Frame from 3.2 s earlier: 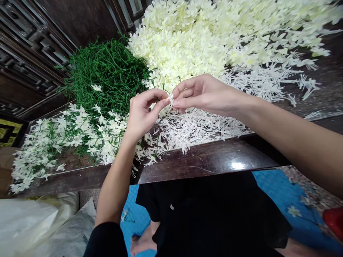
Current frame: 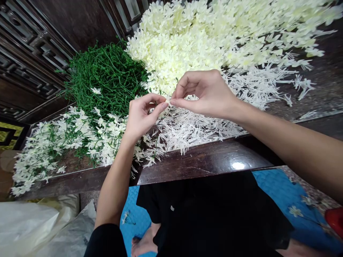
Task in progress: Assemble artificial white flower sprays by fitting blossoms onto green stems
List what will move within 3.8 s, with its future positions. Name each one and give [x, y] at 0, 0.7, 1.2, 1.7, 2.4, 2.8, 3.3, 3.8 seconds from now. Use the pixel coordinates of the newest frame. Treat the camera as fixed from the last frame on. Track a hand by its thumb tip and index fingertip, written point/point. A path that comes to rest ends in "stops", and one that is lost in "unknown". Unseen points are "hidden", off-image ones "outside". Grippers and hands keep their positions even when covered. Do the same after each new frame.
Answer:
left hand: [169, 104]/[168, 106] [170, 106]/[170, 106] [170, 106]/[170, 107] [168, 104]/[167, 105] [160, 102]/[166, 94] [161, 100]/[166, 99] [161, 100]/[166, 99] [168, 102]/[170, 110]
right hand: [166, 108]/[175, 101] [169, 107]/[177, 103] [169, 105]/[179, 101] [164, 115]/[167, 97] [164, 104]/[175, 100] [167, 101]/[176, 97] [168, 103]/[177, 99] [167, 107]/[173, 105]

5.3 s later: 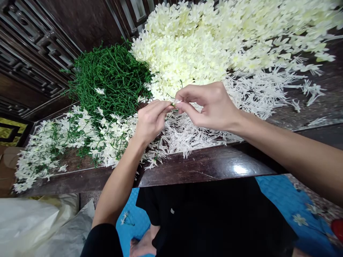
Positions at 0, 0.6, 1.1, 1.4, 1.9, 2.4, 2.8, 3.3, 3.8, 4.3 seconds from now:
green stem sprig with white blossoms: [174, 105] [173, 103] [171, 101] [172, 104] [136, 84] [163, 111] [164, 103] [163, 101] [164, 101] [166, 102]
white plastic stamen piece: hidden hidden hidden hidden hidden hidden hidden hidden [181, 120] [179, 107]
left hand: [171, 105]/[173, 112] [170, 105]/[173, 110] [169, 104]/[171, 104] [168, 106]/[172, 107] [141, 91]/[145, 80] [164, 113]/[166, 112] [164, 107]/[166, 101] [166, 106]/[164, 98] [168, 109]/[164, 97] [170, 110]/[166, 97]
right hand: [176, 107]/[176, 112] [176, 104]/[172, 106] [171, 104]/[169, 106] [170, 105]/[170, 111] [170, 117]/[170, 117] [178, 117]/[179, 120] [183, 122]/[180, 125] [185, 124]/[179, 127] [186, 125]/[177, 126] [180, 112]/[180, 107]

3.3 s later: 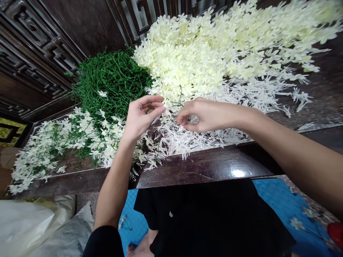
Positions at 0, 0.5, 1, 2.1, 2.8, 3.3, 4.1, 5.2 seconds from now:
green stem sprig with white blossoms: [164, 104] [165, 105] [167, 106] [167, 107] [169, 108] [170, 109] stops
white plastic stamen piece: hidden [181, 123] [178, 111] [177, 111] [173, 113] [173, 109] [175, 109] [174, 112]
left hand: [166, 110]/[165, 101] [168, 112]/[165, 101] [170, 113]/[167, 101] [174, 115]/[168, 104] [176, 114]/[170, 105] [178, 112]/[172, 109] [182, 114]/[175, 110] [179, 113]/[173, 109]
right hand: [185, 127]/[179, 129] [185, 128]/[177, 129] [179, 115]/[179, 111] [177, 118]/[179, 115] [168, 118]/[174, 114] [167, 115]/[172, 117] [173, 110]/[173, 116] [164, 117]/[175, 118]

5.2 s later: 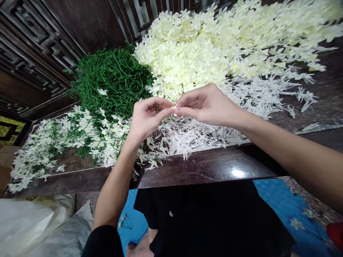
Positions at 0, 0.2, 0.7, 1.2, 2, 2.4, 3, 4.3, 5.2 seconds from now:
green stem sprig with white blossoms: [174, 110] [174, 108] [174, 108] [175, 108] [175, 107] [176, 107] [176, 108] [175, 106] [127, 95]
left hand: [182, 112]/[175, 108] [178, 106]/[173, 107] [178, 102]/[170, 108] [183, 119]/[172, 113] [171, 109]/[175, 110] [171, 108]/[177, 114] [171, 110]/[175, 113] [169, 108]/[174, 112] [136, 98]/[129, 118]
right hand: [166, 116]/[177, 118] [168, 113]/[181, 114] [173, 119]/[177, 116] [171, 114]/[176, 113] [171, 113]/[180, 115] [180, 111]/[181, 116] [182, 113]/[181, 119] [177, 113]/[179, 115] [179, 92]/[185, 95]

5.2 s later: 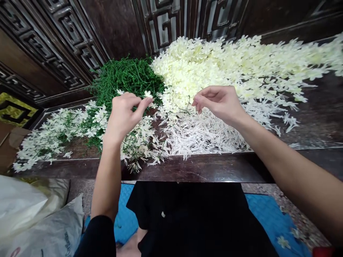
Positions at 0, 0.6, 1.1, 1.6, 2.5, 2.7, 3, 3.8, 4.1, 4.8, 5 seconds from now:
green stem sprig with white blossoms: [146, 97] [147, 108] [167, 101] [170, 100] [167, 104] [167, 106] [171, 109] [177, 111] [179, 112] [171, 108] [168, 106]
left hand: [153, 100]/[143, 116] [147, 106]/[142, 113] [172, 105]/[171, 96] [171, 102]/[176, 103] [172, 108]/[172, 102] [173, 110]/[173, 106] [174, 114]/[176, 109] [179, 116]/[185, 113] [181, 116]/[185, 115] [182, 109]/[181, 111] [179, 101]/[178, 108]
right hand: [189, 100]/[192, 104] [187, 115]/[187, 120] [190, 105]/[187, 103] [186, 115]/[181, 114] [183, 121]/[179, 119] [181, 126]/[178, 124] [184, 118]/[180, 117] [184, 118]/[181, 111] [182, 126]/[179, 113] [183, 127]/[179, 128] [177, 141]/[172, 141]

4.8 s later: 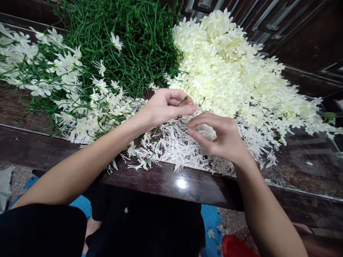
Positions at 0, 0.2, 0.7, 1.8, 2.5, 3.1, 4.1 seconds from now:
green stem sprig with white blossoms: [183, 102] [180, 97] [182, 98] [183, 102] [186, 104] [188, 108] [191, 114]
white plastic stamen piece: hidden hidden [180, 136] [198, 115] [194, 118] stops
left hand: [199, 110]/[194, 111] [199, 98]/[190, 105] [194, 107]/[194, 102] [191, 110]/[190, 107] [195, 111]/[193, 112] [192, 118]/[195, 116] [193, 121]/[194, 117]
right hand: [188, 132]/[185, 132] [177, 148]/[172, 148] [183, 138]/[178, 141] [198, 120]/[199, 114] [194, 124]/[193, 120] stops

